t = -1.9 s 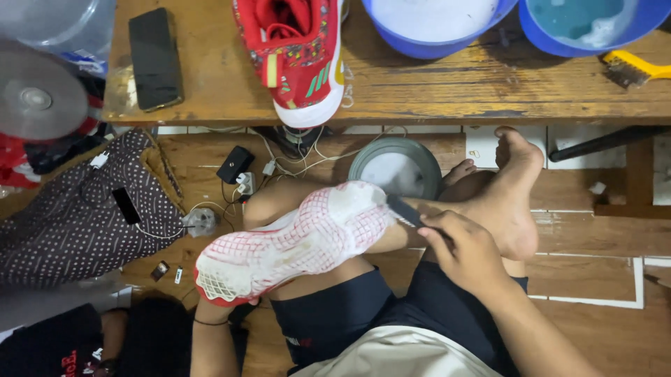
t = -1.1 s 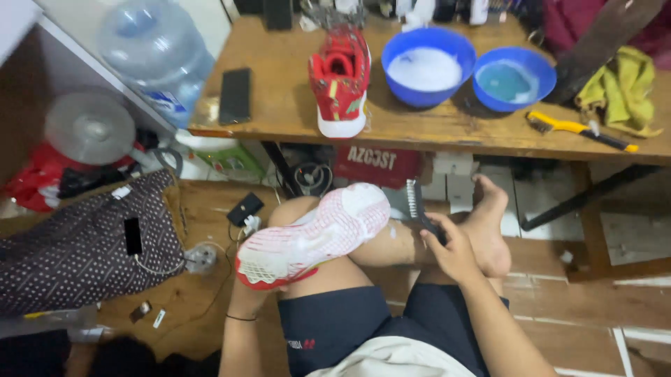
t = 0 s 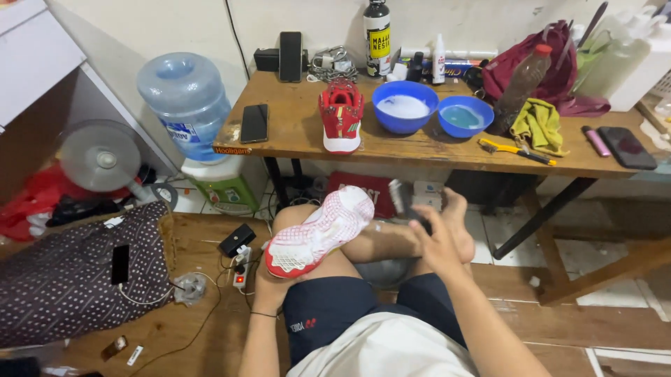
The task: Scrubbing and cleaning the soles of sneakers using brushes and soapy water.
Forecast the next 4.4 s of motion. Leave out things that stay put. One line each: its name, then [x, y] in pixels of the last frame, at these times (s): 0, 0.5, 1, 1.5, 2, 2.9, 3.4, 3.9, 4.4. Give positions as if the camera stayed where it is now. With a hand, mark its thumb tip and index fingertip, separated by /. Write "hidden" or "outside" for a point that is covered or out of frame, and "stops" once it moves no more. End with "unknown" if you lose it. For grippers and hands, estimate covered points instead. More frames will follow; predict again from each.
red sneaker with white sole: [320, 231] [336, 235] [336, 234] [335, 233] [338, 236] [338, 236] [342, 236] stops
black scrub brush: [409, 207] [384, 223] [382, 229] [378, 225] [383, 217] [358, 221] [352, 245] stops
left hand: [309, 275]/[277, 238] [327, 278]/[299, 237] [327, 277]/[299, 236] [329, 274]/[302, 233] [335, 280]/[305, 237] [334, 280]/[305, 240] [337, 283]/[310, 245] [341, 278]/[316, 248] [336, 276]/[320, 250]
right hand: [412, 222]/[413, 207] [388, 224]/[395, 231] [388, 237]/[395, 236] [386, 232]/[393, 232] [387, 218]/[397, 216] [361, 222]/[370, 222] [359, 250]/[368, 248] stops

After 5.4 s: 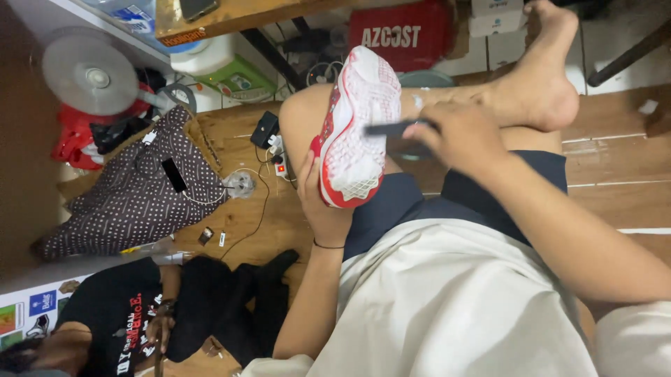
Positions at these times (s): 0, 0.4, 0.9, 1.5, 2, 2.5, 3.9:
red sneaker with white sole: [358, 127] [358, 130] [356, 130] [357, 131] [357, 129] [357, 130] [359, 145]
black scrub brush: [398, 129] [385, 152] [394, 124] [409, 83] [403, 117] [395, 133] [390, 100]
left hand: [355, 175]/[317, 157] [356, 177]/[315, 160] [358, 176]/[314, 160] [357, 180]/[317, 163] [362, 177]/[319, 159] [362, 177]/[319, 160] [335, 181]/[308, 166]
right hand: [407, 131]/[417, 121] [391, 152]/[399, 134] [404, 124]/[412, 110] [422, 82]/[447, 65] [415, 116]/[428, 100] [401, 134]/[412, 116] [396, 100]/[416, 93]

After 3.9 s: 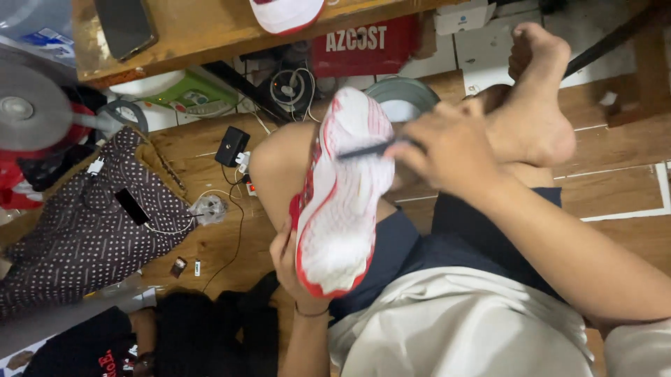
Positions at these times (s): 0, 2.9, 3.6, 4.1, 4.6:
red sneaker with white sole: [342, 194] hidden hidden [361, 147] [360, 152]
black scrub brush: [374, 150] outside outside outside outside
right hand: [382, 152]/[402, 139] outside outside outside outside

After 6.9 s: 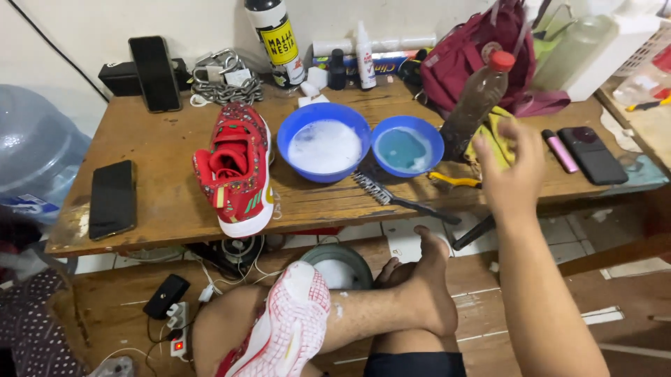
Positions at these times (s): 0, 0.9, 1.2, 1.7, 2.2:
red sneaker with white sole: [285, 327] hidden hidden outside [322, 304]
dark plastic bottle with red cap: [475, 105] outside outside outside [406, 314]
right hand: [480, 139]/[497, 127] outside outside outside [398, 328]/[381, 295]

